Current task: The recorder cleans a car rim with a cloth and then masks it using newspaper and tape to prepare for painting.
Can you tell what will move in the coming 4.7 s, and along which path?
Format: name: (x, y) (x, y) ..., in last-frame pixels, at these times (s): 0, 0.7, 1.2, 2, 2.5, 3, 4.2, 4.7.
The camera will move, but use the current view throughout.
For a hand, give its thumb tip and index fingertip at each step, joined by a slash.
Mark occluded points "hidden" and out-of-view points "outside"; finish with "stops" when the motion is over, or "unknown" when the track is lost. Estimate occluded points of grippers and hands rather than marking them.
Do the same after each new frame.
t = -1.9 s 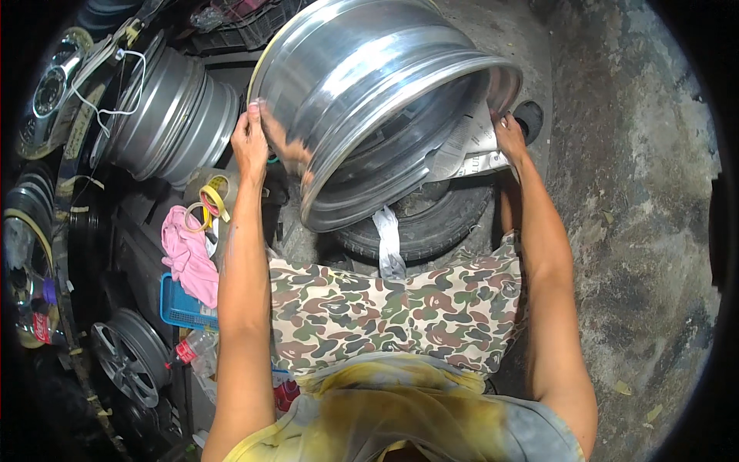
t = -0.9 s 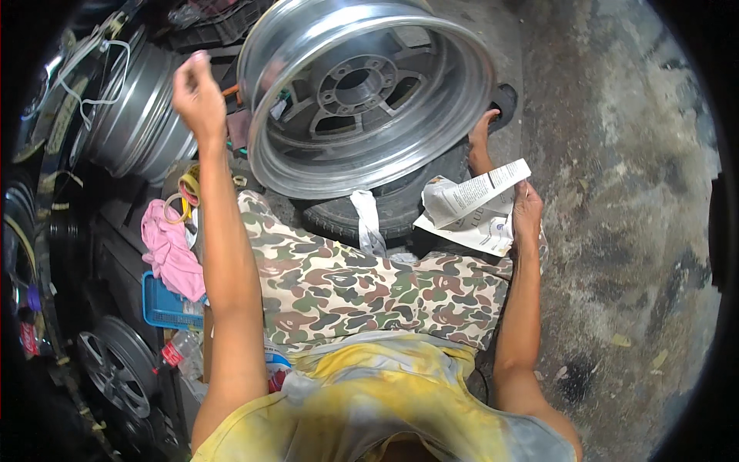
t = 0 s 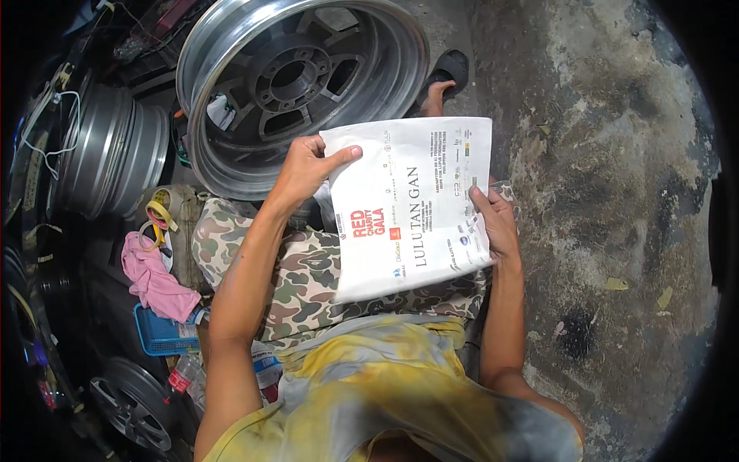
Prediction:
newspaper sheet with red gala advert: (410, 208) (360, 226) (366, 211) (354, 256) (346, 293) (335, 286) (367, 202) (364, 206)
torn newspaper half with text columns: hidden hidden (194, 215) (237, 298) (242, 309) (239, 312) (244, 372) (252, 373)
left hand: (360, 154)/(357, 149) (361, 168)/(347, 162) (135, 244)/(145, 242) (264, 235)/(254, 222) (276, 247)/(270, 246) (263, 235)/(265, 237) (220, 360)/(211, 349) (244, 199)/(233, 173)
right hand: (473, 189)/(466, 184) (427, 173)/(425, 165) (449, 215)/(455, 190) (456, 245)/(448, 224) (300, 245)/(288, 212) (291, 235)/(292, 223) (422, 164)/(419, 158) (449, 154)/(444, 142)

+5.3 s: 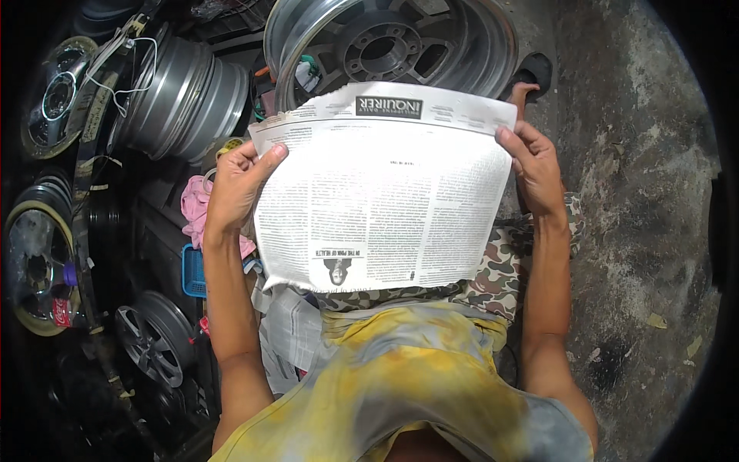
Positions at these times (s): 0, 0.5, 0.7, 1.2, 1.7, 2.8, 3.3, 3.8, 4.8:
newspaper sheet with red gala advert: (383, 191) (367, 200) (373, 190) (378, 189) (410, 193) (381, 229) (376, 232) (343, 218) (348, 241)
left hand: (283, 150)/(291, 144) (279, 196)/(285, 191) (279, 216)/(283, 217) (290, 261)/(290, 266) (266, 235)/(263, 215) (281, 191)/(289, 180) (365, 225)/(373, 210) (326, 209)/(329, 199) (340, 217)/(343, 227)
right hand: (497, 140)/(484, 134) (450, 189)/(443, 187) (455, 188)/(448, 187) (466, 184)/(460, 180) (487, 185)/(479, 183) (474, 187)/(463, 183) (448, 156)/(427, 162) (376, 164)/(379, 162) (355, 210)/(353, 191)

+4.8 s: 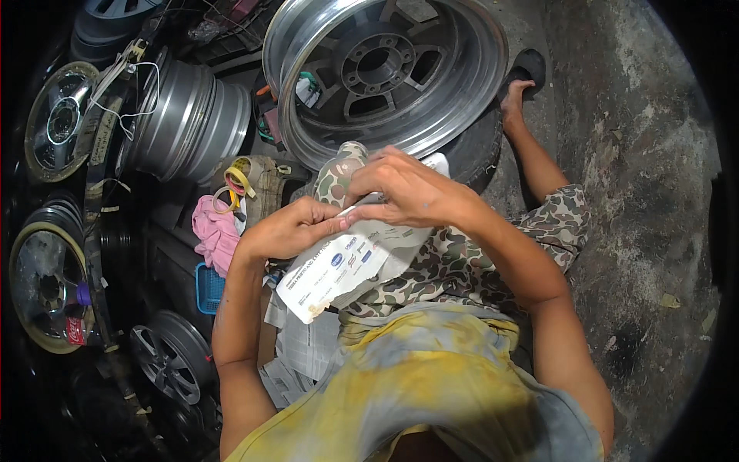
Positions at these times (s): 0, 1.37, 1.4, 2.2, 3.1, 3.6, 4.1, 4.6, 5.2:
newspaper sheet with red gala advert: (358, 248) (410, 137) (412, 138) (410, 134) (412, 135) (350, 252) (364, 260) (359, 252) (359, 260)
yellow masking tape roll with red core: (239, 181) (239, 181) (239, 181) (239, 181) (239, 181) (239, 181) (239, 181) (231, 175) (347, 254)
left hand: (348, 226)/(352, 236) (367, 142)/(364, 135) (376, 145)/(372, 134) (406, 158)/(393, 138) (475, 137)/(451, 111) (341, 220)/(365, 206) (291, 223)/(300, 224) (244, 175)/(237, 180) (347, 256)/(350, 247)
right hand: (362, 218)/(359, 200) (432, 96)/(430, 96) (432, 96)/(430, 97) (430, 94)/(432, 97) (463, 89)/(473, 95) (402, 232)/(408, 188) (415, 236)/(416, 225) (416, 221)/(419, 199) (391, 252)/(381, 217)

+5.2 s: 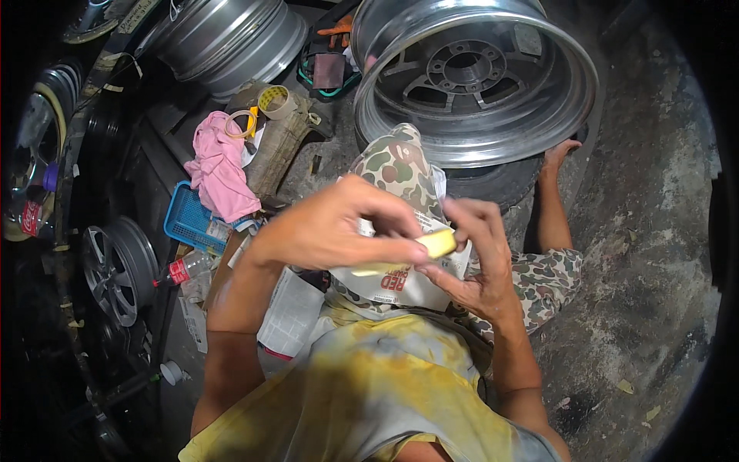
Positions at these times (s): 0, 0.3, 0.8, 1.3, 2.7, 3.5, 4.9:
newspaper sheet with red gala advert: (398, 275) (398, 275) (398, 275) (398, 275) (361, 250) (361, 246) (362, 218)
yellow masking tape roll with red core: (410, 249) (469, 229) (465, 239) (461, 240) (425, 220) (425, 212) (449, 220)
left hand: (411, 252)/(411, 241) (403, 165)/(408, 172) (377, 160)/(376, 161) (390, 200)/(399, 209) (347, 171)/(350, 174) (349, 173)/(356, 182) (323, 139)/(322, 144)
right hand: (436, 259)/(446, 222) (476, 253)/(483, 237) (478, 256)/(491, 243) (464, 239)/(487, 238) (419, 238)/(415, 198) (426, 227)/(414, 192) (442, 235)/(442, 204)

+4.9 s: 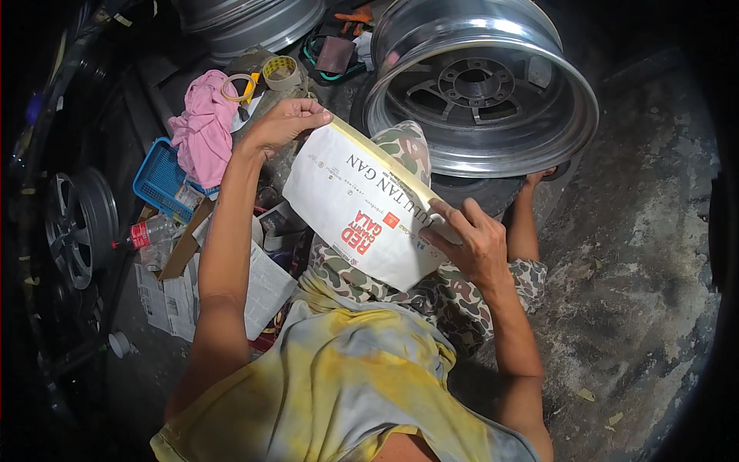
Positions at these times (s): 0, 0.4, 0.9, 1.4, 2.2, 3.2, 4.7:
newspaper sheet with red gala advert: (364, 202) (346, 193) (338, 185) (350, 208) (345, 205) (357, 238) (376, 272)
yellow masking tape roll with red core: (445, 219) (444, 230) (428, 241) hidden hidden (467, 256) hidden
left hand: (328, 118)/(325, 123) (301, 102)/(299, 106) (311, 84)/(300, 75) (390, 231)/(366, 148) (390, 229)/(358, 144) (413, 247)/(407, 237) (468, 252)/(487, 240)
right hand: (432, 233)/(439, 203) (440, 240)/(446, 217) (420, 253)/(423, 235) (422, 261)/(425, 241) (406, 258)/(403, 233) (450, 273)/(464, 271) (455, 253)/(445, 234)

